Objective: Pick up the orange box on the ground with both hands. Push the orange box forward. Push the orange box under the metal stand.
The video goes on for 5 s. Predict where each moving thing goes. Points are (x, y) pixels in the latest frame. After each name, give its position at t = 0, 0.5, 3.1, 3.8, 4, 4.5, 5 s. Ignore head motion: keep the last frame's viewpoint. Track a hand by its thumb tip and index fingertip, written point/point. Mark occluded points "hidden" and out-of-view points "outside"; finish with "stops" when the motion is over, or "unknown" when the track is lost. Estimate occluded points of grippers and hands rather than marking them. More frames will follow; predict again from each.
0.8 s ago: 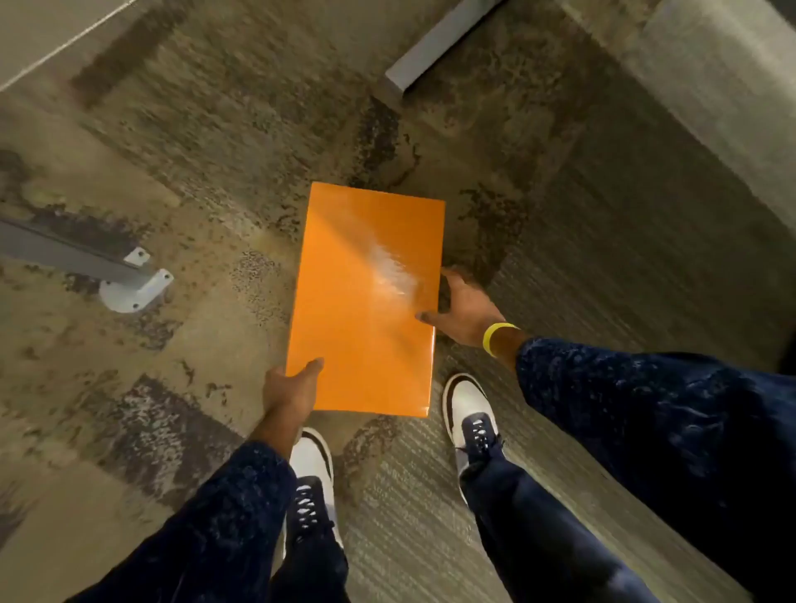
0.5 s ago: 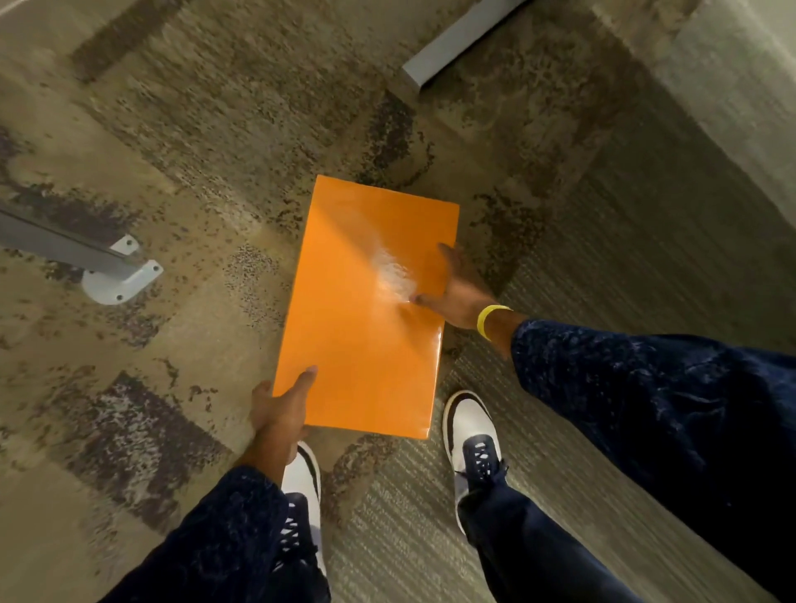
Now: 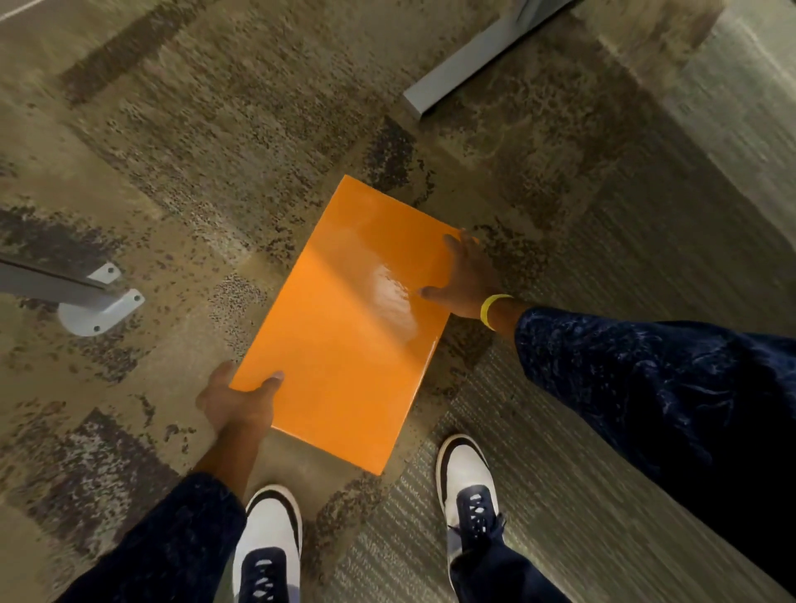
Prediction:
orange box: (354, 323) (350, 304) (504, 165) (523, 144) stops
left hand: (279, 372)/(230, 367) (280, 376)/(292, 389) (464, 210)/(420, 185) (451, 277)/(416, 203) (444, 271)/(414, 196) (464, 229)/(447, 162) (469, 180)/(434, 133)
right hand: (420, 289)/(450, 231) (413, 253)/(441, 204) (534, 133)/(575, 110) (463, 244)/(501, 192) (454, 267)/(494, 216) (477, 237)/(517, 203) (511, 195)/(561, 208)

